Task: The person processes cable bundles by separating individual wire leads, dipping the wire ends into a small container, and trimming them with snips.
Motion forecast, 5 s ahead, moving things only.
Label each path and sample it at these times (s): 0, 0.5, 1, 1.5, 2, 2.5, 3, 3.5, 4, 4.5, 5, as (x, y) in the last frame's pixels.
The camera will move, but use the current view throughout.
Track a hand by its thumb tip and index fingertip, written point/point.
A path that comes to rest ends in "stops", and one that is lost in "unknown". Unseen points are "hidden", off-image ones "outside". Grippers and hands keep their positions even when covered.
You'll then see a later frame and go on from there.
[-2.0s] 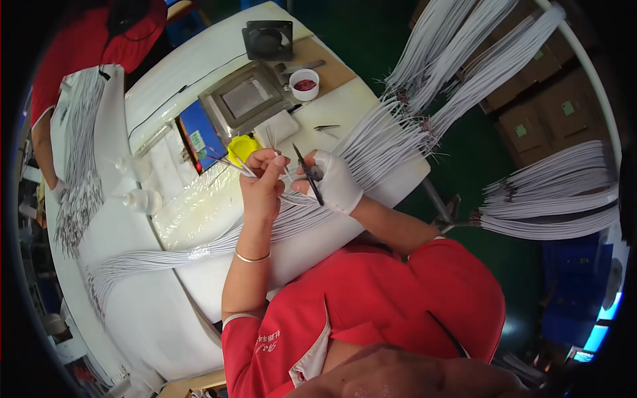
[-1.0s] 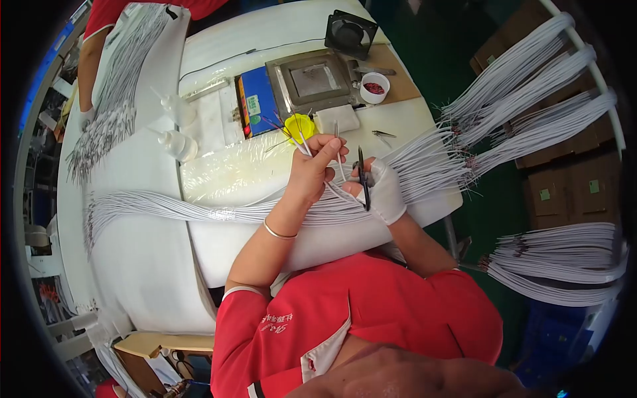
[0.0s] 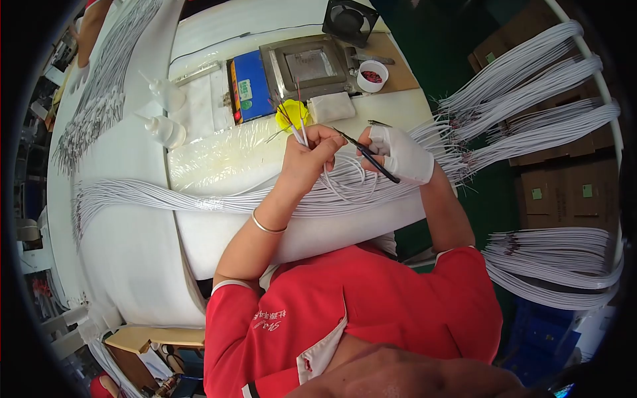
black scissors: (366, 154) (394, 113) (398, 81) (388, 161) (426, 113) (433, 133) (371, 167) (377, 168) (369, 159) (369, 157) (375, 156)
small bunch of white cables with stripped ends: (315, 159) (342, 113) (357, 84) (335, 123) (324, 146) (309, 149) (304, 147) (307, 150) (306, 152) (308, 152) (318, 154)
single white cable with stripped end: hidden hidden hidden hidden hidden (427, 104) (343, 162) (350, 164) (346, 157) (348, 157) (353, 152)
left hand: (338, 139)/(341, 142) (368, 98)/(369, 102) (379, 66)/(377, 68) (340, 88)/(347, 90) (338, 125)/(342, 124) (328, 124)/(333, 116) (323, 120)/(325, 115) (331, 129)/(332, 125) (332, 130)/(332, 123) (330, 127)/(335, 122) (334, 130)/(344, 127)
right hand: (362, 163)/(364, 154) (389, 116)/(395, 119) (398, 78)/(397, 89) (373, 170)/(387, 158) (423, 115)/(435, 119) (408, 129)/(418, 123) (352, 175)/(362, 170) (357, 179)/(365, 176) (348, 168)/(356, 165) (349, 165)/(357, 164) (353, 162)/(361, 161)

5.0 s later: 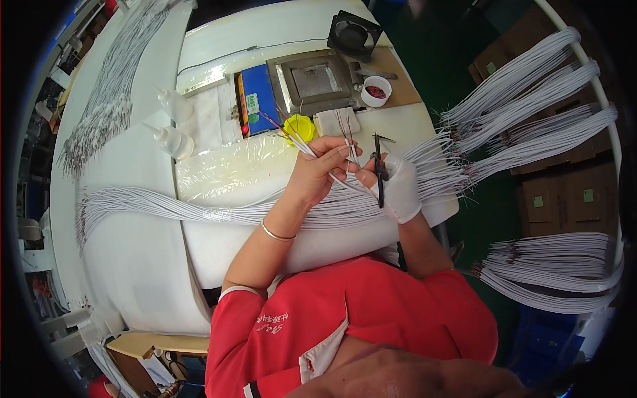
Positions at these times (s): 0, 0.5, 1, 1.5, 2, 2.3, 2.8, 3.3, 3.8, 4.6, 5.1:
black scissors: (379, 170) (379, 170) (460, 159) (466, 164) (374, 177) (371, 178) (374, 175) (380, 167) (382, 160) (366, 148) (387, 161)
small bunch of white cables with stripped ends: (325, 169) (327, 169) (314, 159) (320, 167) (323, 172) (329, 174) (331, 176) (333, 183) (339, 188) (329, 187) (324, 175)
single white cable with stripped end: (358, 167) (360, 166) (450, 139) (458, 146) hidden hidden hidden hidden hidden hidden hidden
left hand: (341, 146)/(350, 143) (343, 149)/(349, 146) (321, 131)/(323, 133) (335, 148)/(338, 146) (342, 155)/(341, 155) (349, 161)/(348, 159) (355, 164)/(351, 160) (360, 170)/(359, 171) (364, 184)/(363, 189) (355, 183)/(358, 191) (348, 156)/(351, 157)
right hand: (359, 176)/(366, 175) (359, 175)/(367, 173) (437, 150)/(442, 152) (459, 157)/(457, 157) (360, 200)/(382, 179) (361, 196)/(380, 173) (364, 186)/(385, 172) (371, 180)/(390, 162) (383, 166)/(386, 154) (361, 150)/(368, 137) (378, 183)/(387, 155)

